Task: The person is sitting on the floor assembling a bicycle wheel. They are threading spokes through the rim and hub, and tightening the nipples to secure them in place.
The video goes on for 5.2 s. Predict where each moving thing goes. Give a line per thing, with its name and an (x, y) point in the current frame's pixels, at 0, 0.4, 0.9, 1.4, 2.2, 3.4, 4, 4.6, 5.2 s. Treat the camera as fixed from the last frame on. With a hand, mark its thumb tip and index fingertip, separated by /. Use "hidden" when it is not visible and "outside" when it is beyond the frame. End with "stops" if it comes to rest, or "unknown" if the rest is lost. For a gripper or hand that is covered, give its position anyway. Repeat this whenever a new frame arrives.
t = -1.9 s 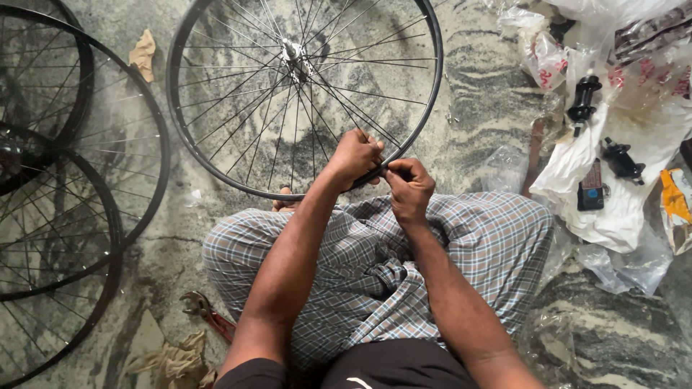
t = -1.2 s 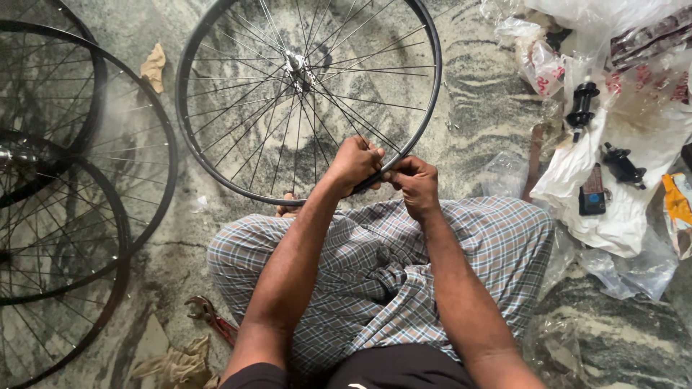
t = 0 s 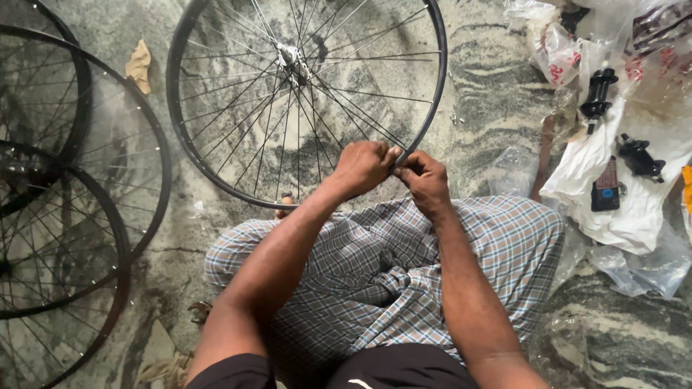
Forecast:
left hand: (393, 151)/(380, 165) (395, 154)/(384, 162) (391, 152)/(378, 165) (392, 158)/(387, 165) (378, 152)/(364, 142) (375, 154)/(368, 162) (389, 155)/(384, 169) (379, 160)/(384, 163) (388, 156)/(385, 164)
right hand: (395, 170)/(397, 166) (392, 172)/(395, 167) (396, 167)/(398, 166) (397, 171)/(397, 167) (382, 183)/(385, 180) (395, 173)/(394, 165) (391, 174)/(392, 173) (392, 172)/(397, 171) (387, 169)/(394, 167)

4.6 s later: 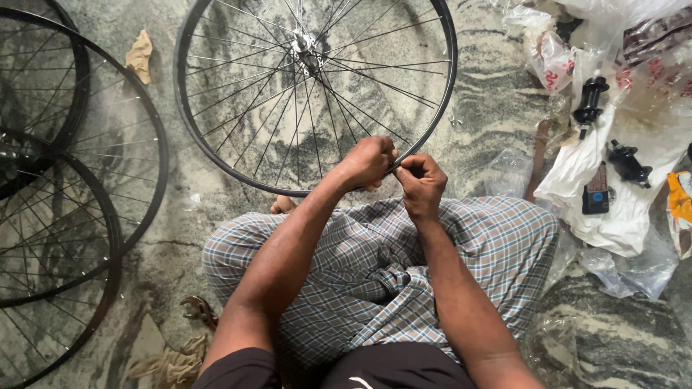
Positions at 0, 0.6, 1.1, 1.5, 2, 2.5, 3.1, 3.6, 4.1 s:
black bicycle wheel with silver hub: (308, 55) (311, 51) (307, 56) (306, 56) (309, 60) (310, 54) (308, 59) (302, 76) (303, 77)
left hand: (388, 154)/(392, 157) (397, 150)/(393, 158) (395, 145)/(383, 158) (397, 149)/(390, 159) (392, 148)/(385, 161) (398, 153)/(391, 162) (384, 157)/(381, 170) (343, 144)/(330, 153) (324, 97)/(323, 97)
right hand: (400, 166)/(404, 165) (395, 164)/(402, 162) (393, 167)/(395, 163) (393, 167)/(395, 164) (398, 163)/(399, 164) (398, 166)/(399, 165) (391, 171)/(392, 171) (394, 165)/(396, 164) (340, 61)/(338, 49)

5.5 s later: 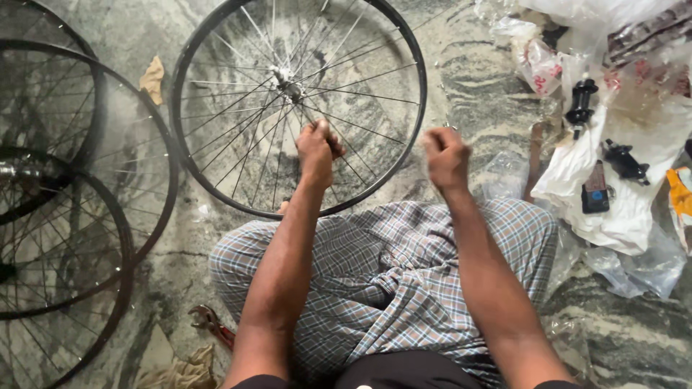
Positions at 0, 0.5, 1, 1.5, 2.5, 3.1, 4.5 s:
black bicycle wheel with silver hub: (292, 90) (300, 82) (303, 68) (308, 76) stops
left hand: (326, 124)/(330, 123) (358, 166)/(352, 163) (378, 159)/(367, 152) (384, 152)/(374, 148) (387, 144)/(379, 147) (386, 145)/(377, 148) (387, 149)/(381, 154)
right hand: (425, 142)/(428, 135) (431, 103)/(464, 82) (427, 86)/(435, 87) (426, 117)/(428, 122) (476, 162)/(478, 159) (447, 147)/(448, 147) (454, 129)/(455, 132)

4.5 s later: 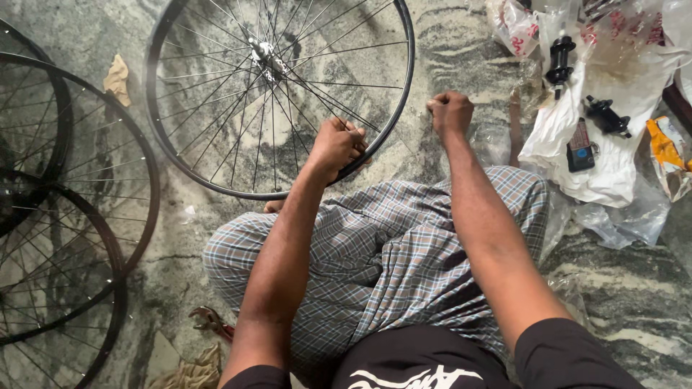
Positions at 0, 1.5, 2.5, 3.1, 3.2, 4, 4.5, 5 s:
black bicycle wheel with silver hub: (270, 63) (266, 59) (269, 53) (275, 54) (275, 54) (286, 44) (287, 39) (284, 45)
right hand: (431, 102)/(432, 104) (408, 108)/(413, 106) (462, 69)/(464, 69) (483, 82)/(487, 80) (480, 79)/(483, 79) (447, 67)/(447, 60) (450, 57)/(448, 63) (445, 81)/(441, 82)

